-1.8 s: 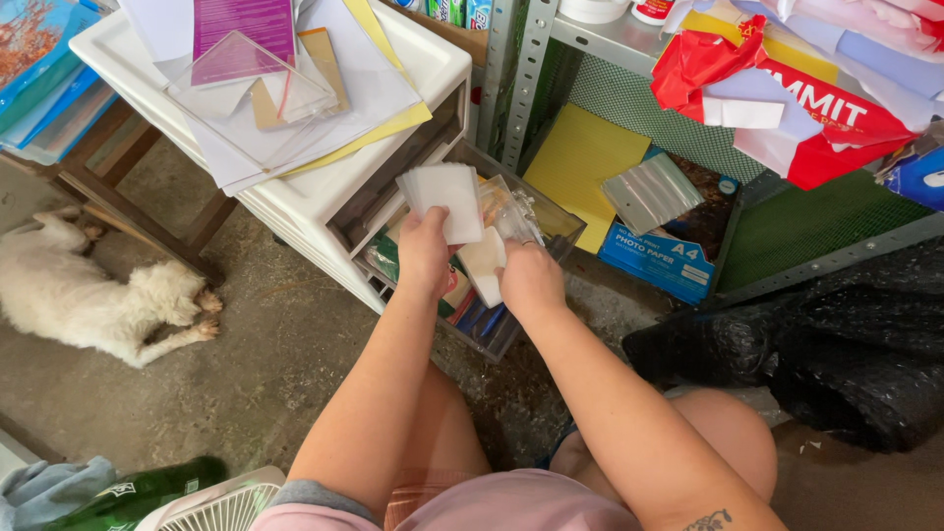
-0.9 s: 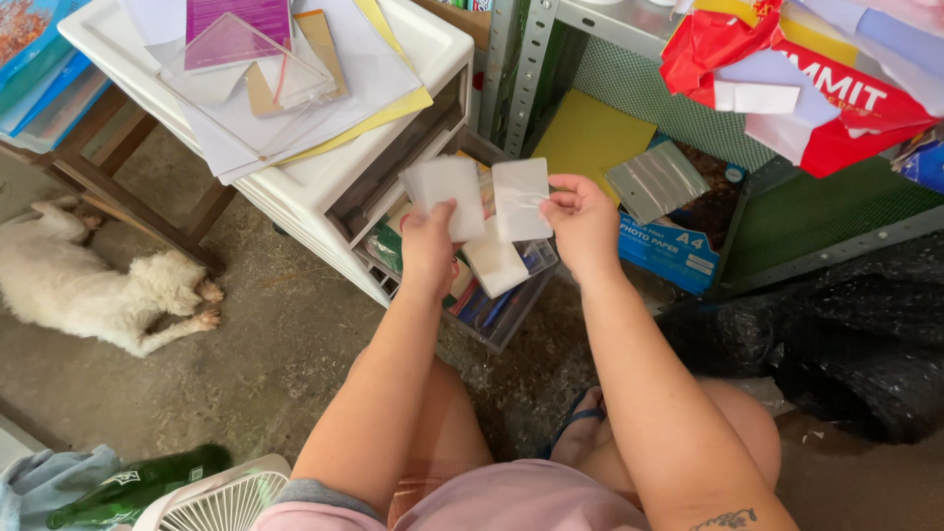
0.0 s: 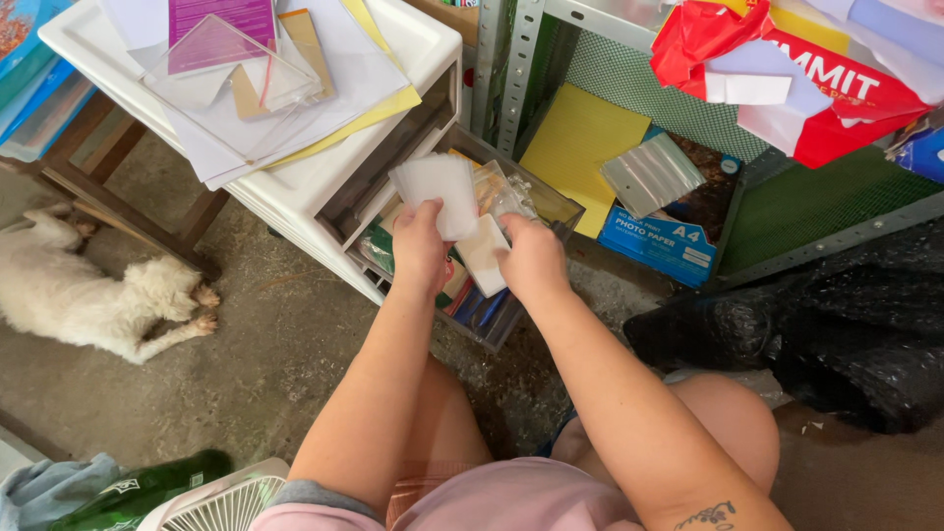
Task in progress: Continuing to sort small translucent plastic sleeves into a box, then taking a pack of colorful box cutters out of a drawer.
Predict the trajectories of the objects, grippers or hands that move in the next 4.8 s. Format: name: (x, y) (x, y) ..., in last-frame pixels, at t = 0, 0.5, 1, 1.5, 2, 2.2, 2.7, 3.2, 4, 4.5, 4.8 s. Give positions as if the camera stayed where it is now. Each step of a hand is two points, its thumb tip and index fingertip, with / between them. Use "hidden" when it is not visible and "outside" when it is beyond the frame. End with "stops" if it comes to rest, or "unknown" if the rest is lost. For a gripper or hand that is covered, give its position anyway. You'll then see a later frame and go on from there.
translucent plastic sleeve: hidden hidden hidden hidden (497, 199) (517, 221) (484, 253) hidden hidden hidden hidden
left hand: (441, 194)/(435, 198) (478, 201)/(457, 198) (433, 193)/(433, 200) (436, 194)/(430, 196) (462, 195)/(449, 204) (428, 201)/(430, 210) (425, 209)/(420, 206) (449, 203)/(434, 202) (423, 205)/(428, 204) (442, 203)/(436, 202) (457, 198)/(439, 197)
right hand: (496, 250)/(502, 225) (504, 212)/(515, 184) (512, 237)/(509, 218) (498, 255)/(502, 229) (503, 205)/(512, 188) (525, 221)/(530, 199) (489, 258)/(499, 218) (486, 210)/(498, 197) (502, 252)/(503, 229) (491, 217)/(494, 212) (505, 206)/(511, 180)

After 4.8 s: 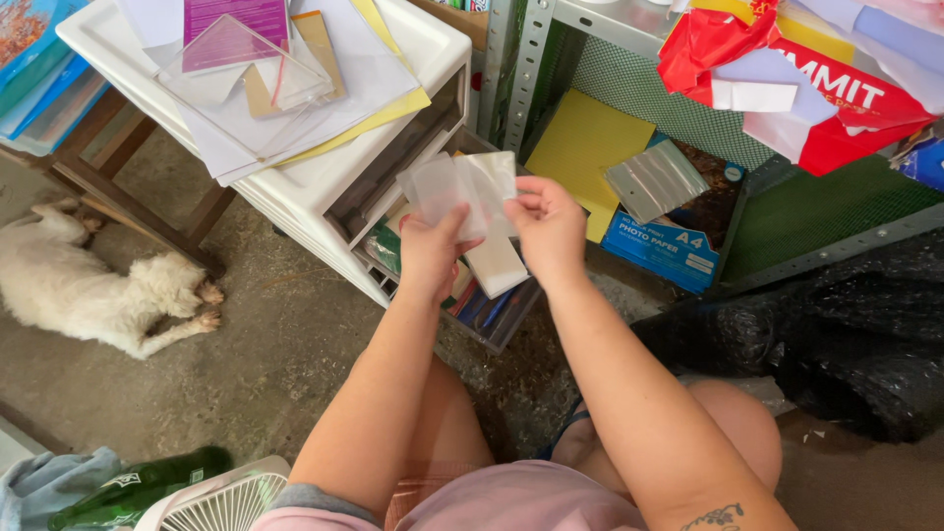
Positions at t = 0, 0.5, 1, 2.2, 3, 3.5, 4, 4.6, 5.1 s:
stack of translucent plastic sleeves: (440, 196) (425, 200) (431, 202) (449, 208) (495, 251) (501, 239) (508, 245) (500, 261) hidden
translucent plastic sleeve: (491, 192) (487, 255) hidden hidden hidden hidden hidden hidden hidden
left hand: (462, 200)/(444, 199) (432, 206)/(433, 202) (458, 212)/(454, 211) (471, 223)/(450, 210) (483, 248)/(483, 206) (493, 263)/(486, 207) (505, 271)/(491, 209) (481, 252)/(468, 230) (518, 256)/(509, 224)
right hand: (510, 208)/(517, 183) (505, 256)/(507, 234) (488, 212)/(499, 205) (517, 211)/(513, 205) (506, 261)/(507, 240) (500, 266)/(504, 247) (513, 262)/(516, 248) (513, 273)/(517, 257) (622, 218)/(627, 213)

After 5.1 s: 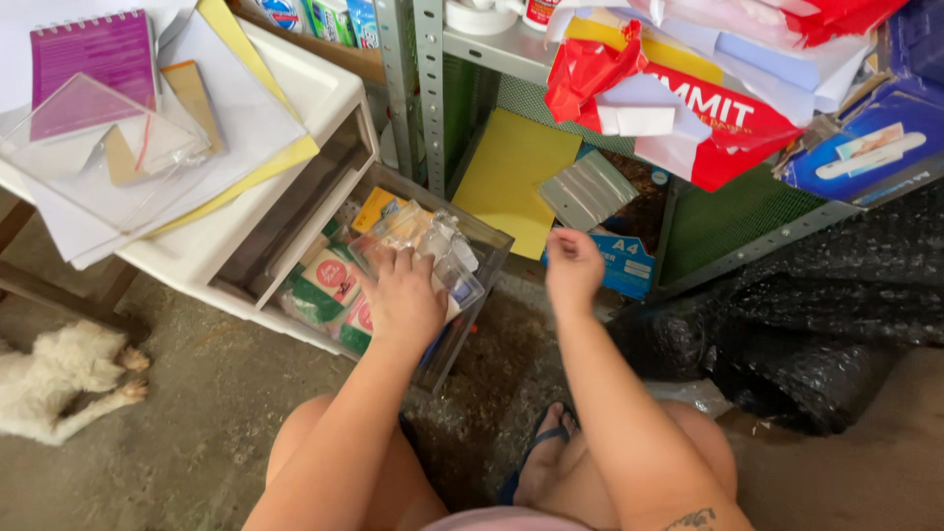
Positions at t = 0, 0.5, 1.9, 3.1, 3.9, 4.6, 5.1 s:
shiny pack of clear plastic bags: (588, 192) (585, 189) (615, 233) (467, 284) (473, 299) (501, 301) (492, 293)
left hand: (444, 291)/(432, 258) (445, 298)/(433, 281) (483, 283)/(467, 249) (428, 248)/(407, 237) (427, 237)/(425, 239) (454, 258)/(448, 251) (429, 245)/(426, 264)
right hand: (550, 239)/(553, 233) (581, 234)/(584, 214) (667, 217)/(667, 205) (500, 266)/(519, 259) (508, 279)/(518, 268) (538, 283)/(545, 281) (525, 291)/(531, 290)

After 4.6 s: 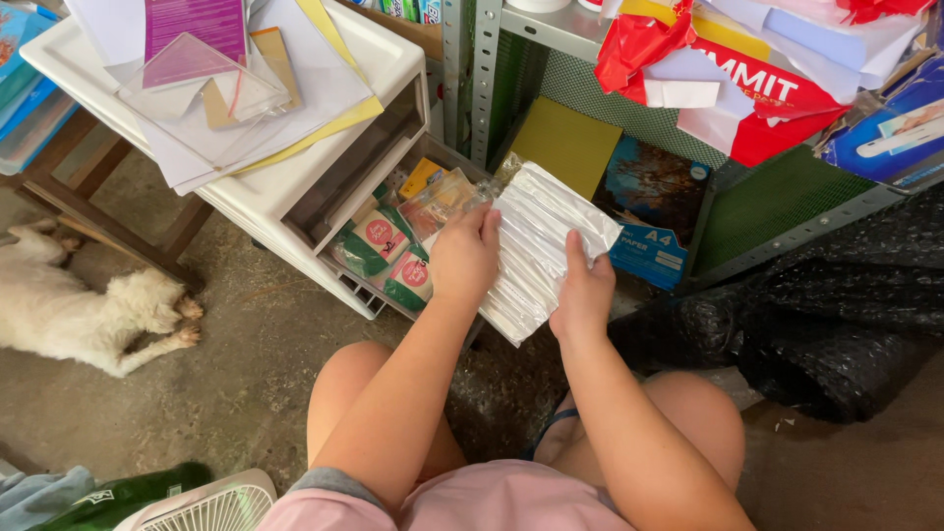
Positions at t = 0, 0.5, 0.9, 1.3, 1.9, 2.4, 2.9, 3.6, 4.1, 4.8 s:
shiny pack of clear plastic bags: (537, 251) (529, 245) (542, 241) (537, 243) (539, 237) (560, 219) (562, 222) (547, 217) (505, 240) (518, 245)
left hand: (495, 214)/(489, 210) (473, 201)/(467, 221) (488, 225)/(476, 217) (469, 216)/(463, 218) (468, 209)/(471, 207) (483, 214)/(477, 205) (472, 189)/(469, 199) (481, 182)/(474, 175) (440, 175)/(452, 189) (483, 216)/(460, 205)
right hand: (572, 240)/(578, 243) (558, 250)/(563, 253) (578, 222)/(576, 228) (541, 250)/(559, 259) (560, 231)/(564, 228) (564, 242)/(581, 212) (575, 242)/(588, 227) (555, 222)/(567, 199) (528, 248)/(548, 218) (535, 238)/(562, 220)

